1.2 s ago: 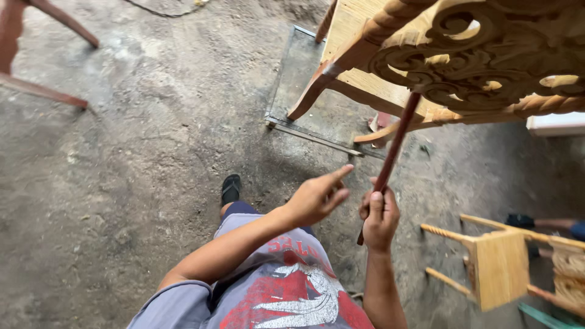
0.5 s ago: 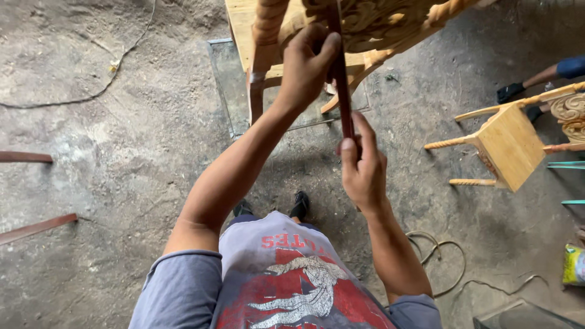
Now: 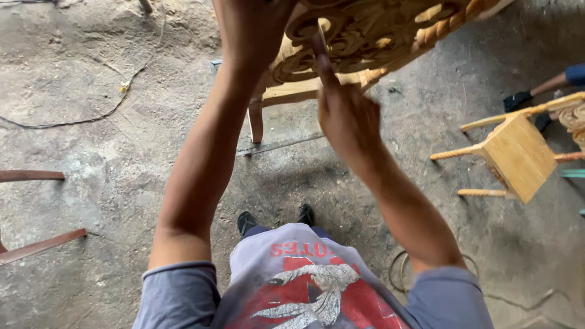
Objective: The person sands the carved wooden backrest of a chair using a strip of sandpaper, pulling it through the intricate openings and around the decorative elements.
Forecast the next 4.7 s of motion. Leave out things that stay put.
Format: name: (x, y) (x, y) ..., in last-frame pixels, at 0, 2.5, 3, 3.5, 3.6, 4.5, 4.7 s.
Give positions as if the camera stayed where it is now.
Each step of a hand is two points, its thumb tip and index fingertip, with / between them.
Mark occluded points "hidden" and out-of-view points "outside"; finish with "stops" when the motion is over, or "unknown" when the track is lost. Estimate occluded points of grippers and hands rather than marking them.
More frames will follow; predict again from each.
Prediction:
wooden chair with carved backrest: (343, 46) (343, 46) (343, 46) (334, 31) (330, 39) (357, 53) (362, 65)
reddish sandpaper-wrapped stick: (327, 73) (334, 95) (508, 72) (420, 62) (421, 63) (433, 70) (504, 27)
right hand: (319, 82)/(324, 49) (336, 126)/(339, 94) (512, 70)/(524, 54) outside outside (497, 0)/(445, 27) (502, 12)/(450, 42)

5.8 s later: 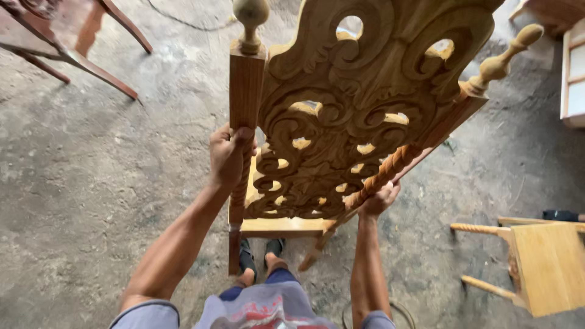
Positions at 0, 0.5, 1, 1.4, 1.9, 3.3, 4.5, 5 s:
wooden chair with carved backrest: (324, 160) (337, 184) (327, 185) (341, 195) (287, 203) (225, 296) (262, 270) (250, 303)
reddish sandpaper-wrapped stick: hidden hidden (457, 212) (402, 245) (365, 232) (336, 183) (389, 284) (329, 289)
left hand: (247, 127)/(249, 140) (260, 160)/(263, 165) (259, 147)/(255, 148) (285, 146)/(286, 141) (229, 147)/(236, 137) outside unknown
right hand: (393, 178)/(394, 168) (395, 200)/(401, 193) (424, 222)/(442, 216) (435, 227)/(444, 220) (347, 250)/(349, 241) (337, 191)/(337, 188) (383, 273)/(381, 278) (350, 306)/(340, 286)

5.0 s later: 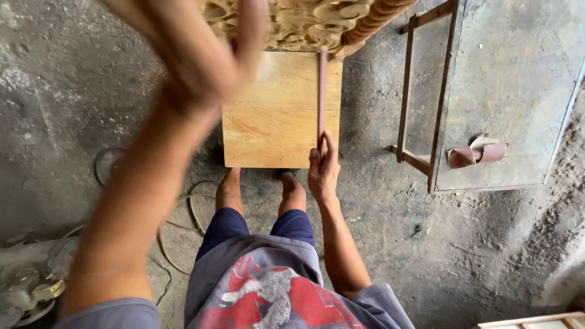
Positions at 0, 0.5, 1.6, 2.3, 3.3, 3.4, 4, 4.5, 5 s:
reddish sandpaper-wrapped stick: (322, 123) (332, 89) (350, 73) (328, 80) (325, 80) (326, 89) (342, 56) (340, 89) (333, 78)
right hand: (317, 150)/(330, 132) (323, 126)/(338, 106) (341, 87)/(351, 60) (329, 80)/(326, 71) (328, 72)/(327, 58) (324, 83)/(327, 65) (333, 78)/(344, 46) (334, 105)/(340, 76) (325, 70)/(334, 50)

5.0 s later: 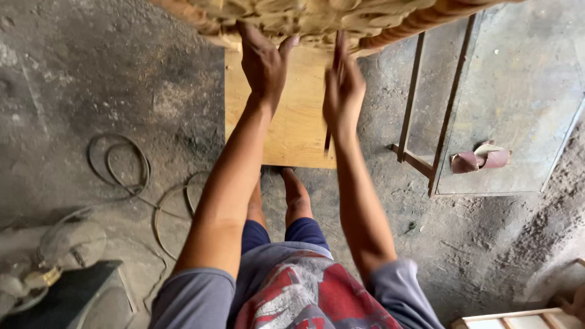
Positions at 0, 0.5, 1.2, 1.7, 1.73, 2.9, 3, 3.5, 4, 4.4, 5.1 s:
reddish sandpaper-wrapped stick: (335, 87) (337, 93) (335, 87) (348, 90) (349, 95) (377, 114) (380, 116) (368, 122) (357, 126) (357, 127) (369, 116)
left hand: (294, 47)/(236, 19) (281, 41)/(235, 22) (283, 50)/(242, 34) (278, 36)/(239, 19) (279, 37)/(240, 20) (351, 145)/(336, 118) (360, 155)/(350, 128) (367, 159)/(359, 136) (359, 162)/(343, 138) (359, 158)/(344, 141) (372, 120)/(371, 105)
right hand: (326, 79)/(334, 58) (341, 106)/(334, 94) (334, 81)/(339, 60) (346, 114)/(354, 87) (345, 109)/(353, 82) (376, 134)/(369, 124) (380, 136)/(373, 126) (374, 130)/(364, 118) (370, 81)/(366, 94) (363, 78)/(369, 98) outside

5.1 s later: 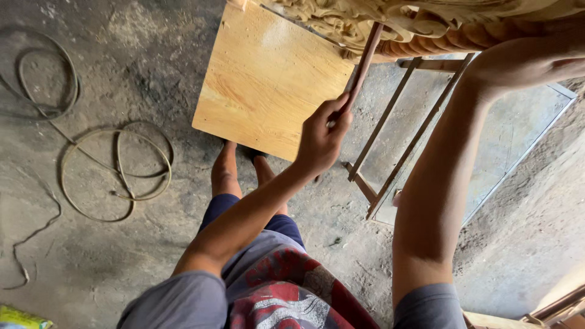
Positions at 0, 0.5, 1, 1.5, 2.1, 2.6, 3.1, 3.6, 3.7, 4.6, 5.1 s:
reddish sandpaper-wrapped stick: (354, 94) (362, 60) (359, 72) (368, 65) (361, 37) (364, 54) (364, 29) (360, 58) (366, 32) (372, 49) (371, 3)
left hand: (356, 98)/(359, 85) (368, 76)/(367, 62) (354, 109)/(349, 87) (365, 82)/(364, 64) (370, 37)/(362, 21) (373, 54)/(371, 43) (372, 29)/(371, 13) (370, 45)/(368, 33) (373, 32)/(375, 27) (378, 38)/(376, 46) (376, 11)/(380, 15)
right hand: outside/(553, 19) (487, 28)/(531, 36) (478, 22)/(527, 35) outside/(545, 11) outside outside outside outside outside outside outside

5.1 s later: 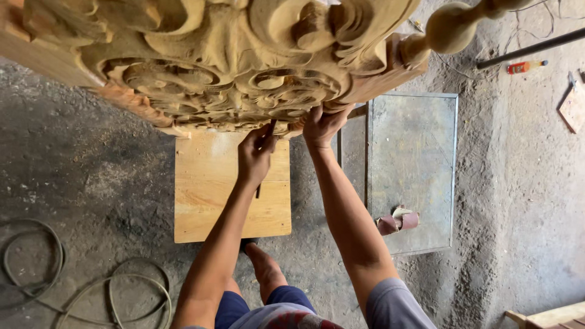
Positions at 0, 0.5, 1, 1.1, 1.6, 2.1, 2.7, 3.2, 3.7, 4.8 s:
reddish sandpaper-wrapped stick: (267, 139) (260, 171) (252, 162) (248, 163) (258, 170) (264, 165) (265, 154) (266, 184) (262, 151) (268, 152)
left hand: (272, 143)/(276, 145) (266, 169)/(263, 171) (257, 154)/(257, 162) (249, 167)/(250, 171) (262, 177)/(263, 172) (268, 170)/(273, 167) (269, 160)/(271, 165) (270, 186)/(270, 184) (267, 154)/(265, 143) (273, 158)/(272, 150)
right hand: (320, 100)/(345, 91) (327, 113)/(364, 121) (327, 128)/(361, 132) (328, 128)/(362, 132) (332, 129)/(365, 133) (331, 130)/(364, 136) (329, 132)/(361, 138) (331, 129)/(364, 134) (327, 127)/(359, 134) (322, 128)/(342, 126)

